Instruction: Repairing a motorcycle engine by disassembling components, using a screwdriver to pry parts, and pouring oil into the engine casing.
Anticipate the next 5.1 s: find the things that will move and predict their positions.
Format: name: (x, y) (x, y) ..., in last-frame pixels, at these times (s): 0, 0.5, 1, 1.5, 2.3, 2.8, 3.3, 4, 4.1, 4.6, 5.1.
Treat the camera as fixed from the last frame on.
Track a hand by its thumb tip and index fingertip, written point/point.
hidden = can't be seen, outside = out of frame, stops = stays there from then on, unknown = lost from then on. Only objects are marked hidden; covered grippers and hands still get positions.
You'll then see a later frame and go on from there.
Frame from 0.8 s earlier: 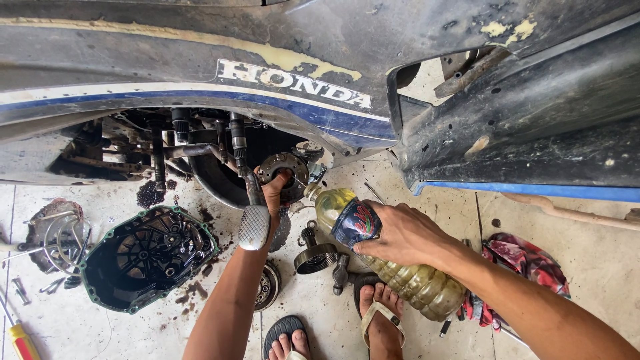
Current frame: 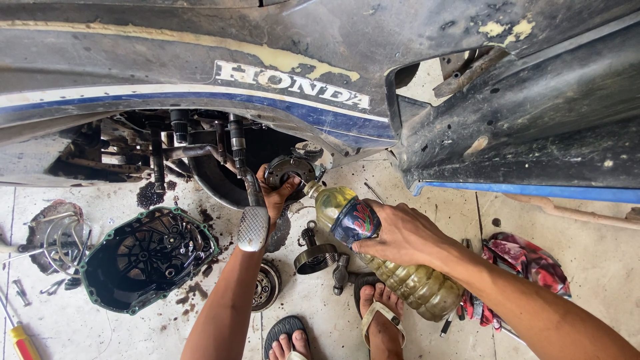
plastic bottle of yellowish liquid: (386, 252) (391, 252) (390, 250) (391, 253) (377, 252) (433, 252) (441, 244) (443, 284) (442, 280) (437, 271) (437, 271)
round metal clutch plate: (287, 177) (287, 175) (285, 173) (280, 173) (275, 174) (259, 172) (249, 186) outside outside outside outside
left hand: (305, 178)/(288, 170) (296, 186)/(285, 163) (280, 179)/(283, 165) (285, 184)/(270, 165) (283, 181)/(267, 167) (264, 184)/(246, 166) (253, 196)/(242, 188) outside outside outside (188, 306)/(182, 274)
right hand: (353, 244)/(362, 206) (358, 247)/(369, 208) (357, 242)/(364, 204) (361, 242)/(368, 206) (355, 256)/(358, 213) (407, 257)/(429, 217) (415, 245)/(444, 227) (412, 274)/(440, 246) (412, 275)/(438, 257) (410, 300)/(407, 277) (352, 242)/(361, 209)

